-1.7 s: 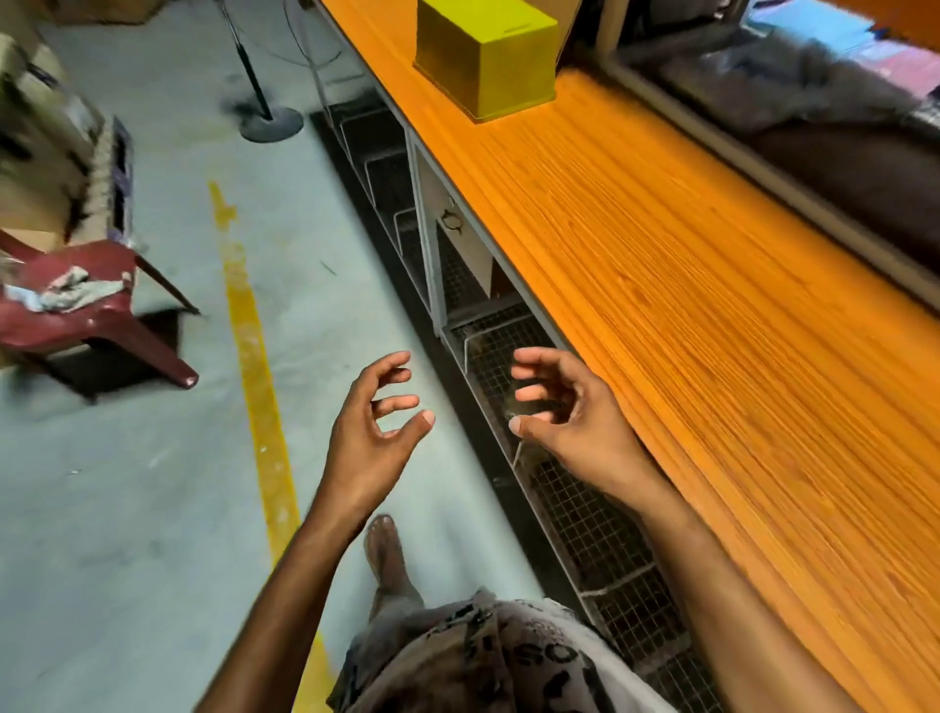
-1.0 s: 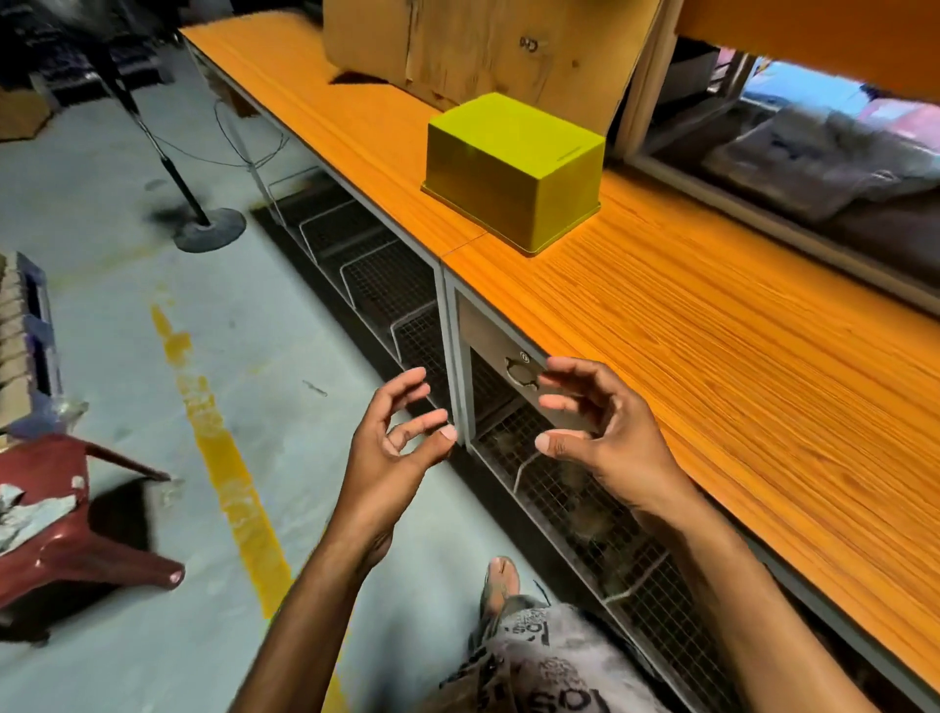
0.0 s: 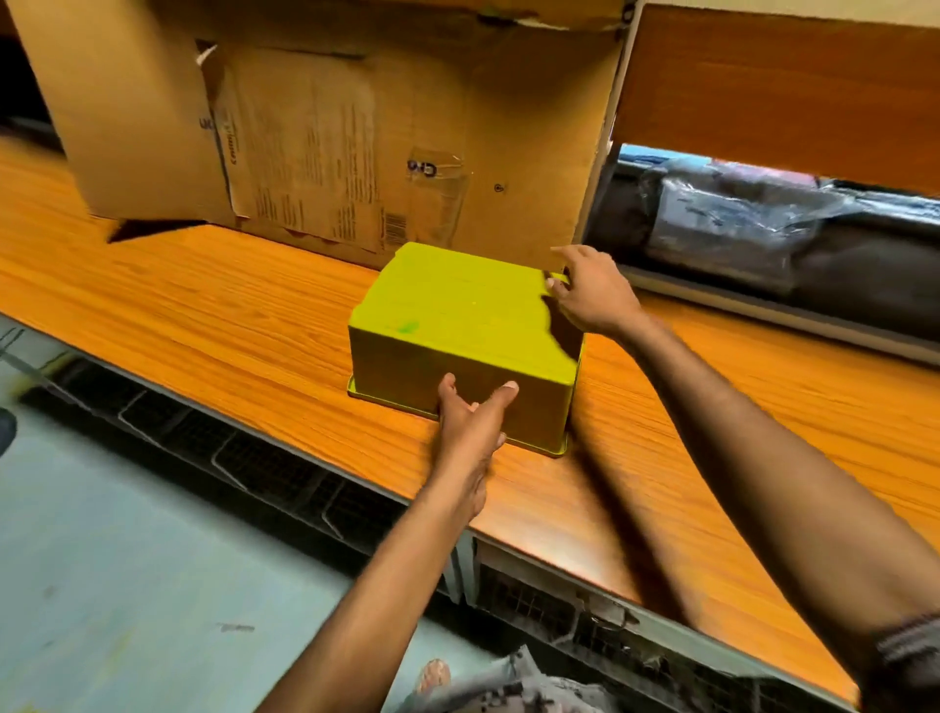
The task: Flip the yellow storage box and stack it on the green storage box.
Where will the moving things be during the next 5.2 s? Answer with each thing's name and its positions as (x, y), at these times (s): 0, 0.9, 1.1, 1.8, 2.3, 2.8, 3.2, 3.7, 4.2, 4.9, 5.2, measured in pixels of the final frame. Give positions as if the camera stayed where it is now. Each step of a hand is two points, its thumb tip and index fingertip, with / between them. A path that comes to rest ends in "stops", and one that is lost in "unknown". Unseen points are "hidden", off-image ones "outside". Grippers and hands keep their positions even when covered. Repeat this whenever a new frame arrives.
yellow plastic storage box: (467, 345) (466, 331) (468, 270) (540, 332) (551, 297) (501, 315) (551, 338) (629, 434) (799, 624) outside hidden
left hand: (512, 382)/(453, 367) (309, 298)/(357, 290) (318, 274)/(350, 273) (424, 295)/(399, 238) (468, 323)/(463, 262) (407, 330)/(405, 312) (445, 339)/(458, 324) (540, 378)/(550, 386) (633, 614)/(661, 545) outside unknown
right hand: (545, 284)/(552, 258) (563, 255)/(535, 237) (591, 242)/(558, 213) (653, 257)/(663, 204) (626, 317)/(640, 276) (526, 348)/(566, 250) (651, 331)/(669, 260) (793, 434)/(774, 395) outside unknown

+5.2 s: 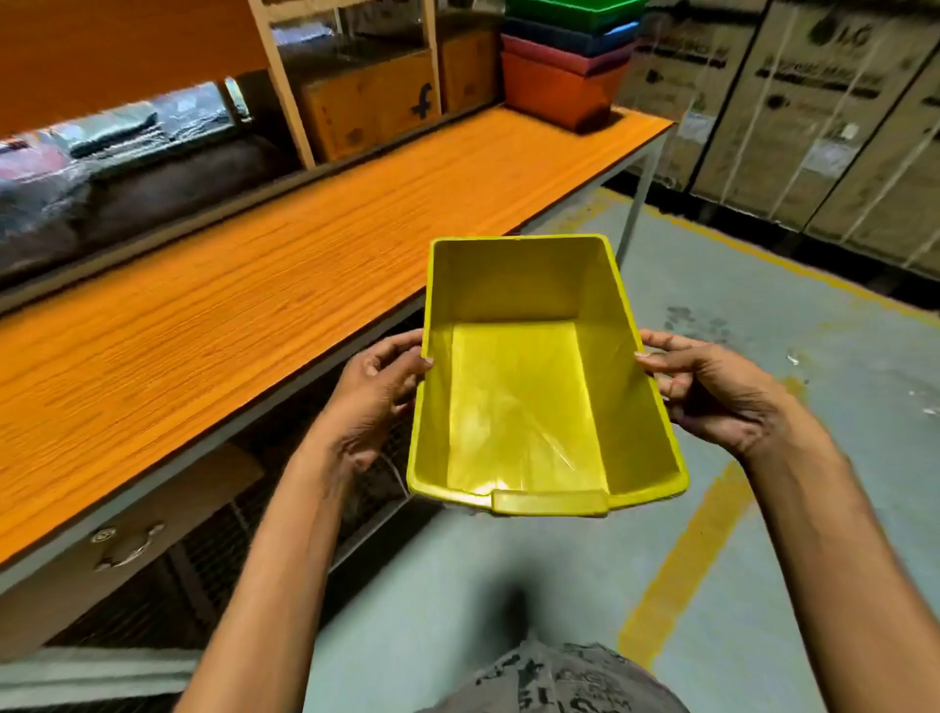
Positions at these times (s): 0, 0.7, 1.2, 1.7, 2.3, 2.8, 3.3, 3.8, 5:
yellow plastic storage box: (538, 376) (711, 262) (762, 146) (817, 57) outside outside outside outside outside
left hand: (436, 362)/(440, 336) (637, 239)/(640, 223) (691, 154)/(693, 131) (763, 68)/(756, 46) outside outside outside outside outside
right hand: (637, 367)/(622, 341) (794, 261)/(787, 240) (827, 171)/(841, 143) (871, 84)/(882, 59) outside outside outside outside outside

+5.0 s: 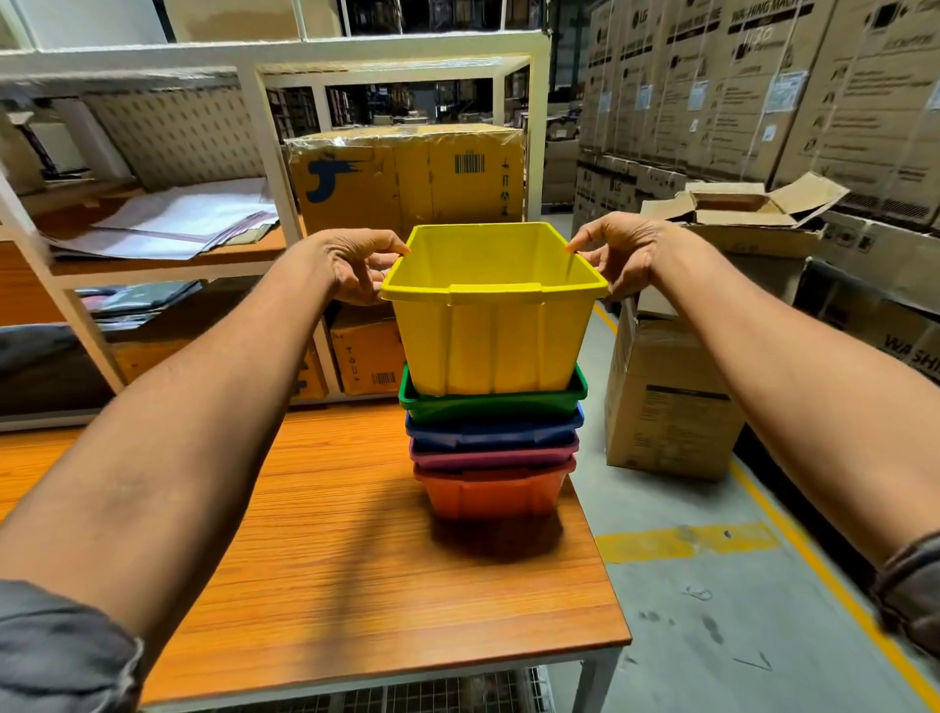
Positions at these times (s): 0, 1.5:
left hand: (413, 260)/(420, 265) (417, 275)/(417, 284)
right hand: (570, 258)/(565, 261) (558, 274)/(557, 281)

